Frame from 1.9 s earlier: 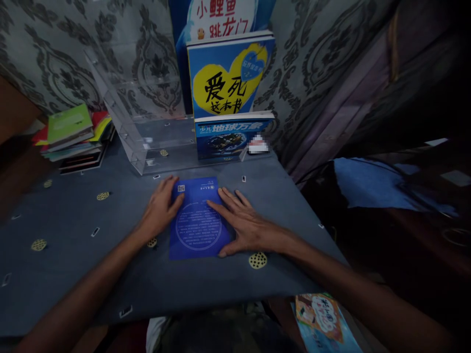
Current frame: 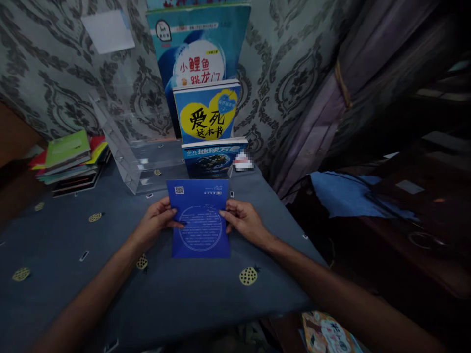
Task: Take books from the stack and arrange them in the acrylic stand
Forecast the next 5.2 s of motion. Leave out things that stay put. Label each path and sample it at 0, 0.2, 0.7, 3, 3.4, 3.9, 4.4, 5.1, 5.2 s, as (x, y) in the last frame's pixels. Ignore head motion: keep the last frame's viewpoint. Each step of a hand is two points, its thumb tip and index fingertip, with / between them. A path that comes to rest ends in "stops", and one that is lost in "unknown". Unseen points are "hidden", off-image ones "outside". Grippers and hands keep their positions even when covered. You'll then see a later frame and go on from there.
dark blue book with QR code: (200, 220) (205, 209) (207, 163) (207, 149) (208, 153) stops
left hand: (184, 211)/(186, 200) (189, 203)/(190, 192) (192, 166)/(193, 160) (187, 148)/(192, 145) (186, 153)/(186, 159) (186, 156)/(186, 156) (185, 157)/(187, 160) stops
right hand: (214, 214)/(219, 217) (220, 200)/(223, 205) (223, 162)/(223, 163) (230, 148)/(228, 151) (231, 153)/(228, 155) (231, 154)/(229, 157) (232, 151)/(229, 153) (233, 148)/(229, 143) (233, 148)/(228, 143)

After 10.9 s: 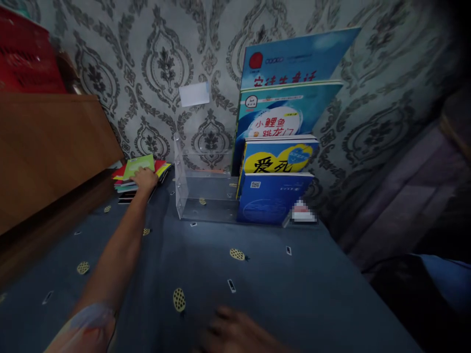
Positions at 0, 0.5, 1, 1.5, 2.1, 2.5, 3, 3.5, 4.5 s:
green book with girl on cover: (139, 167) (139, 169) (138, 177) (140, 197) (146, 222) (144, 230) (153, 259) (202, 283) (241, 280)
left hand: (154, 174)/(147, 171) (149, 169)/(145, 175) (140, 191)/(145, 178) (143, 213)/(147, 200) (146, 208)/(144, 204) (146, 211)/(142, 209) (155, 231)/(151, 227) (182, 256)/(171, 255) (219, 255)/(218, 252)
right hand: outside/(205, 352) (198, 339)/(208, 334) (206, 337)/(205, 343) (205, 338)/(204, 346) (204, 339)/(205, 346) (203, 339)/(206, 342) (207, 332)/(209, 333) (240, 305)/(238, 308) (263, 269)/(258, 249)

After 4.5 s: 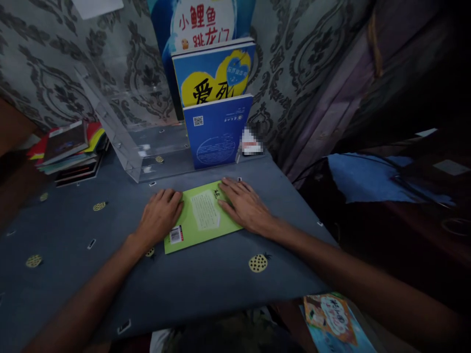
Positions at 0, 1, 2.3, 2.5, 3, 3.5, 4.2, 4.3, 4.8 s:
green book with girl on cover: (202, 215) (211, 222) (209, 219) (208, 219) (210, 220) (208, 225) (207, 226) (208, 224) (205, 234)
left hand: (181, 203)/(181, 201) (190, 215)/(188, 215) (202, 194)/(207, 182) (184, 200)/(188, 186) (190, 225)/(193, 210) (187, 219)/(193, 211) (184, 218)/(192, 211) (189, 219)/(192, 216) (238, 250)/(211, 215)
right hand: (219, 200)/(216, 186) (231, 194)/(222, 189) (226, 185)/(218, 177) (225, 185)/(218, 181) (225, 185)/(218, 183) (220, 217)/(212, 201) (199, 239)/(189, 228) (212, 216)/(203, 206) (225, 206)/(221, 199)

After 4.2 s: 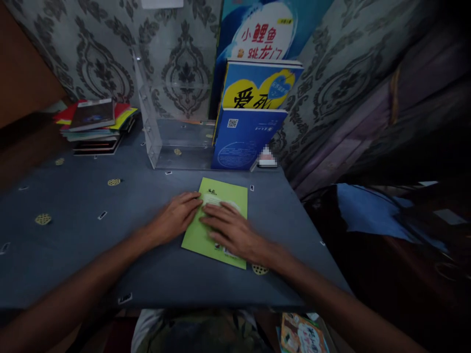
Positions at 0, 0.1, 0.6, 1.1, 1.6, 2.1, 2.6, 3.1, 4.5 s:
green book with girl on cover: (218, 221) (217, 220) (213, 229) (201, 225) (205, 224) (207, 226) (206, 228) (199, 219) (194, 220)
left hand: (197, 208)/(204, 204) (202, 211)/(203, 209) (245, 249)/(222, 212) (225, 242)/(228, 220) (213, 249)/(231, 226) (210, 250)/(227, 238) (210, 250)/(215, 244) (164, 225)/(199, 224) (183, 197)/(189, 188)
right hand: (209, 231)/(199, 219) (224, 213)/(215, 202) (237, 207)/(233, 199) (223, 212)/(216, 214) (220, 205)/(210, 197) (245, 221)/(233, 216) (241, 232)/(233, 227) (228, 238)/(221, 240) (228, 192)/(218, 181)

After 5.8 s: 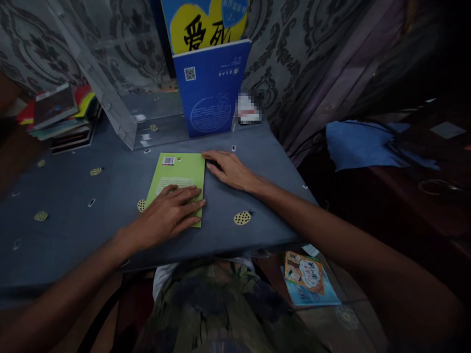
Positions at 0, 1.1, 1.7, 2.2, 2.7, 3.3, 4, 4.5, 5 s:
green book with girl on cover: (177, 188) (176, 191) (194, 209) (201, 212) (201, 147) (201, 179) stops
left hand: (199, 216)/(207, 204) (148, 231)/(162, 215) (150, 245)/(160, 223) (165, 230)/(180, 216) (167, 133)/(170, 154) (179, 160)/(179, 157) (182, 159)/(186, 152) (189, 160)/(199, 150) (213, 170)/(228, 167)
right hand: (207, 165)/(196, 156) (202, 232)/(188, 214) (223, 252)/(206, 224) (236, 245)/(219, 233) (227, 154)/(228, 162) (218, 163)/(227, 165) (202, 161)/(190, 151) (227, 141)/(218, 135) (228, 141)/(218, 135)

